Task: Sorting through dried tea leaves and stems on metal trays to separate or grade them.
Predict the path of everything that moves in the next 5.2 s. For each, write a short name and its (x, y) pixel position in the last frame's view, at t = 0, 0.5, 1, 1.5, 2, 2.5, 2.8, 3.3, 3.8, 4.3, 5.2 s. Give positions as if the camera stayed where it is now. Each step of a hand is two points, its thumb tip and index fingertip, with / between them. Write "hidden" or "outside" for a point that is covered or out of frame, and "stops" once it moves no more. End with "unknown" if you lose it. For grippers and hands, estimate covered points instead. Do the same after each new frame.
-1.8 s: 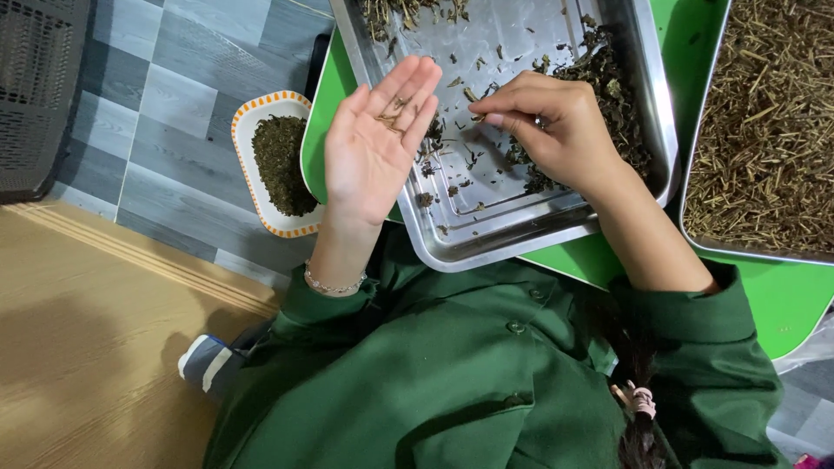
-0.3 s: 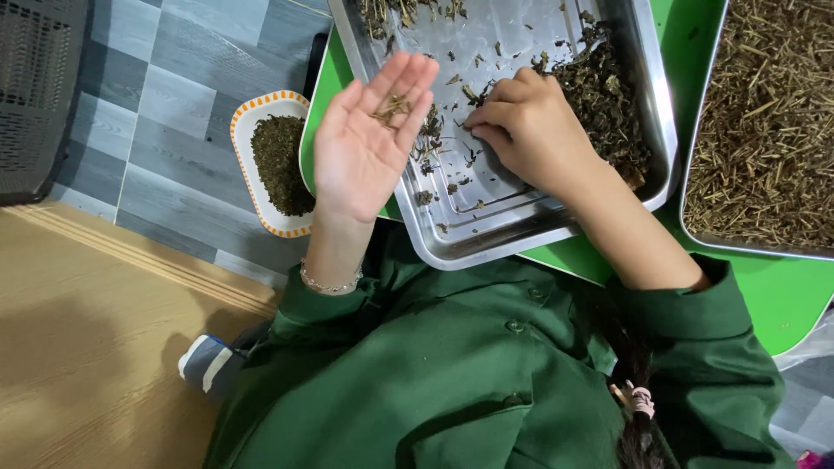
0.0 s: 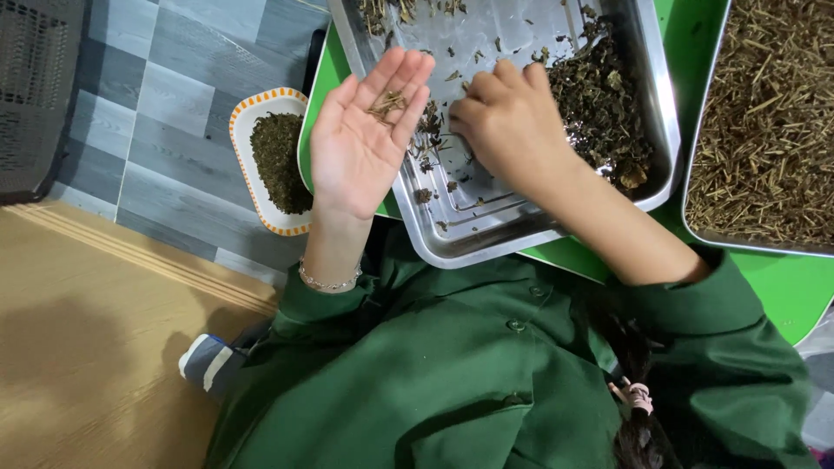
small bunch of tea stems: (386, 106) (387, 106) (389, 105) (398, 110) (407, 116) (409, 115) (412, 117) (397, 113) (392, 113) (406, 116) (394, 111)
left hand: (355, 78)/(401, 54) (355, 78)/(400, 55) (360, 77)/(405, 55) (393, 88)/(432, 82) (380, 81)/(428, 67) (381, 84)/(430, 69) (390, 83)/(440, 66) (374, 81)/(421, 63) (370, 83)/(417, 65) (386, 85)/(434, 68) (367, 83)/(411, 63)
right hand: (451, 117)/(464, 114) (474, 113)/(475, 114) (485, 139)/(476, 132) (413, 114)/(414, 102) (506, 87)/(505, 88) (493, 107)/(503, 110) (473, 115)/(473, 116) (452, 112)/(458, 108) (453, 138)/(460, 141) (463, 119)/(468, 120) (450, 113)/(461, 115)

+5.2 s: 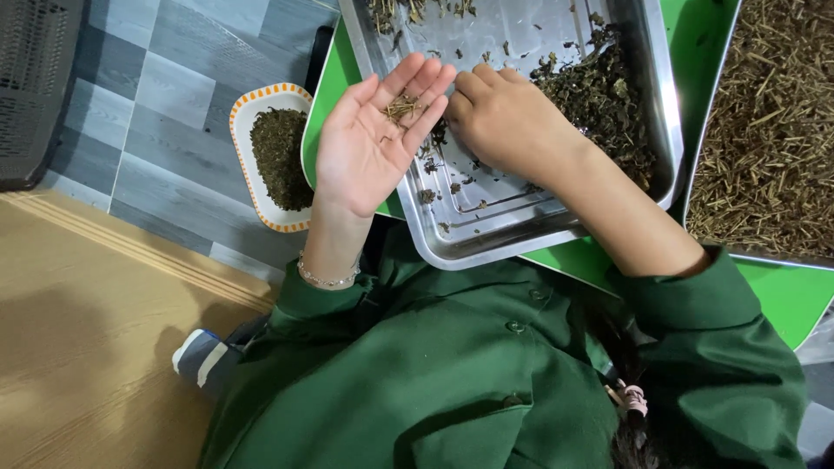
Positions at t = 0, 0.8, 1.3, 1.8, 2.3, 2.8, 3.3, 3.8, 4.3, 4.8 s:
small bunch of tea stems: (401, 108) (402, 109) (457, 150) (570, 150) hidden hidden hidden hidden hidden hidden
left hand: (376, 79)/(420, 61) (375, 78)/(424, 61) (447, 112)/(497, 107) (582, 110)/(627, 119) (801, 49)/(807, 95) outside (440, 102)/(447, 60) (411, 121)/(408, 115) (426, 130)/(426, 115) (431, 124)/(426, 120)
right hand: (456, 113)/(467, 115) (530, 161)/(512, 158) (477, 158)/(465, 142) (619, 139)/(623, 150) (744, 259)/(736, 253) (650, 286)/(642, 281) (472, 194)/(473, 149) (437, 196)/(444, 114) (463, 203)/(475, 115) (486, 156)/(490, 122)

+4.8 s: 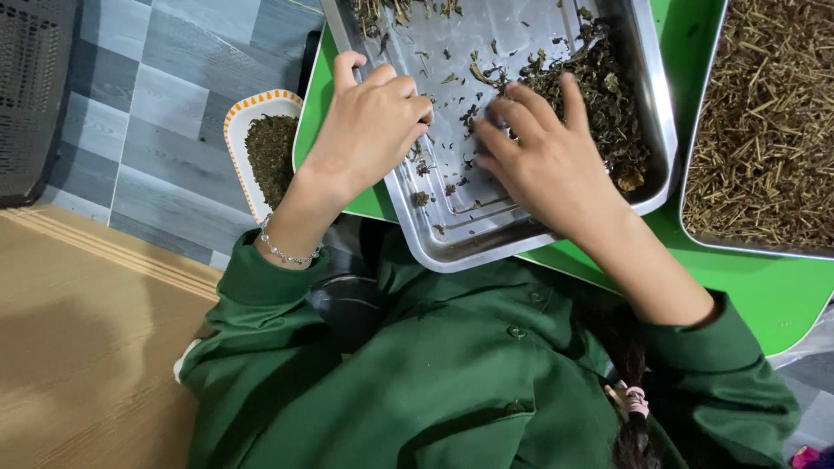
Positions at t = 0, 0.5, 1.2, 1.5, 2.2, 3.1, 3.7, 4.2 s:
small bunch of tea stems: hidden hidden hidden hidden (441, 99) (463, 128) (458, 128) (402, 119)
left hand: (422, 127)/(417, 124) (425, 122)/(421, 117) (426, 110)/(414, 112) (418, 108)/(412, 107) (430, 96)/(458, 84) (432, 95)/(488, 85) (428, 98)/(488, 91) (373, 81)/(401, 95)
right hand: (478, 158)/(481, 123) (475, 126)/(486, 130) (459, 138)/(464, 134) (453, 134)/(454, 136) (497, 113)/(498, 118) (477, 137)/(468, 143) (470, 144)/(464, 155) (515, 131)/(521, 126)

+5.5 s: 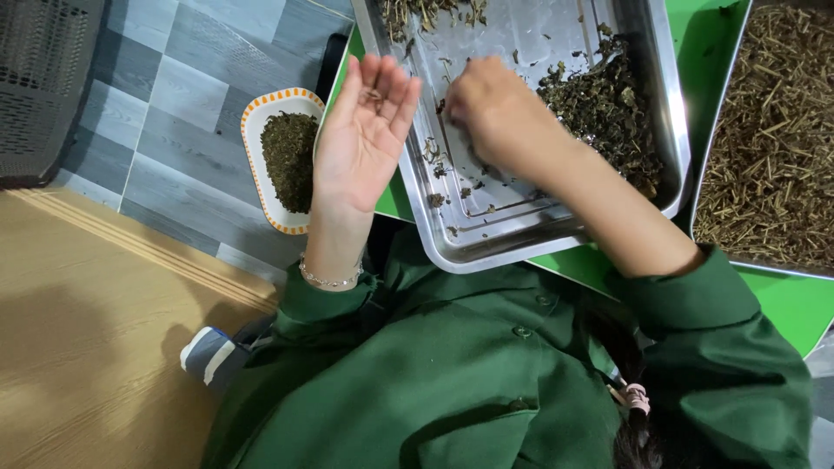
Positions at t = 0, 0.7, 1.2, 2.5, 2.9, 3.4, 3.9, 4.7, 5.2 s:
small bunch of tea stems: (373, 96) (393, 103) (394, 106) (389, 97) (385, 96) (386, 97) (394, 101) (379, 95) (383, 93)
left hand: (352, 65)/(377, 56) (363, 74)/(404, 50) (366, 78)/(402, 58) (359, 72)/(401, 47) (355, 71)/(396, 46) (356, 71)/(395, 45) (370, 74)/(409, 51) (361, 72)/(394, 45) (366, 72)/(397, 46)
right hand: (455, 104)/(461, 108) (455, 106)/(457, 103) (441, 112)/(462, 110) (445, 158)/(452, 148) (450, 148)/(455, 144) (447, 148)/(437, 149) (448, 120)/(451, 117) (446, 166)/(445, 155) (469, 171)/(474, 167)

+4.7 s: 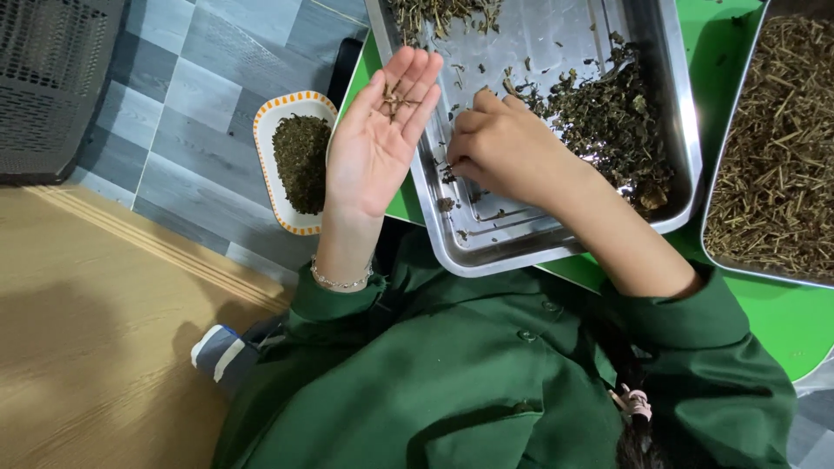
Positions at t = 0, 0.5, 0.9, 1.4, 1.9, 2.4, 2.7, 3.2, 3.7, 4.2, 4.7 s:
small bunch of tea stems: (394, 102) (397, 99) (398, 100) (400, 99) (396, 97) (393, 100) (390, 100) (420, 114) (515, 137) (550, 147) (601, 154)
left hand: (377, 78)/(409, 52) (381, 78)/(412, 54) (383, 77)/(414, 53) (384, 77)/(414, 55) (379, 75)/(411, 53) (375, 75)/(407, 54) (374, 76)/(403, 53) (403, 86)/(439, 67) (505, 100)/(550, 98) (543, 109)/(589, 111) (596, 114)/(649, 125)
right hand: (457, 171)/(456, 160) (480, 176)/(485, 172) (487, 174)/(482, 162) (482, 168)/(476, 161) (470, 162)/(468, 150) (457, 152)/(455, 154) (451, 154)/(460, 164) (461, 116)/(462, 115) outside outside outside

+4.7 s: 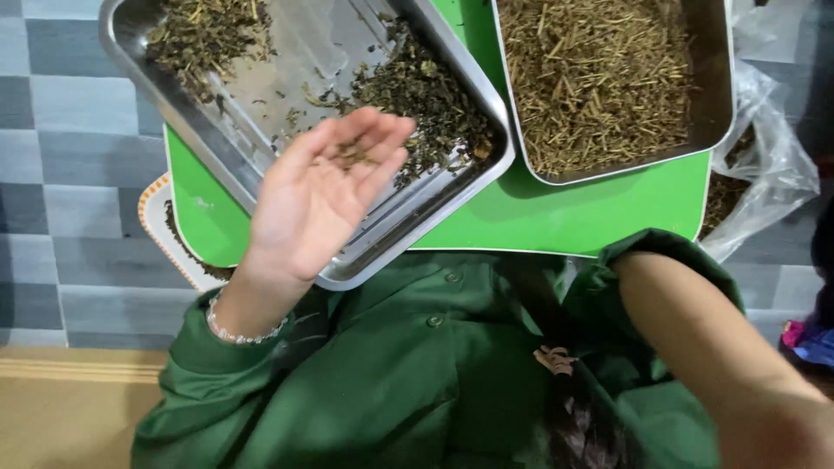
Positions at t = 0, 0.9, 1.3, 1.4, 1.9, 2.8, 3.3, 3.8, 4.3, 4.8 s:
pile of dark tea leaves: (420, 102) (420, 102) (420, 102) (420, 102) (420, 102) (420, 102) (420, 102) (420, 102) (390, 121) (398, 117)
left hand: (331, 123)/(376, 115) outside (90, 189)/(120, 136) (108, 203)/(138, 152) (221, 198)/(228, 167) (369, 213)/(372, 213) (215, 159)/(212, 141) (259, 119)/(257, 124) (242, 110)/(240, 124) (205, 132)/(203, 127)
right hand: (784, 456)/(761, 458) (540, 244)/(532, 226) (380, 230)/(347, 225) (368, 193)/(333, 195) (311, 186)/(312, 184) (384, 222)/(379, 209) (523, 117)/(522, 88) (301, 225)/(278, 165) (293, 239)/(284, 159) (329, 225)/(330, 142)

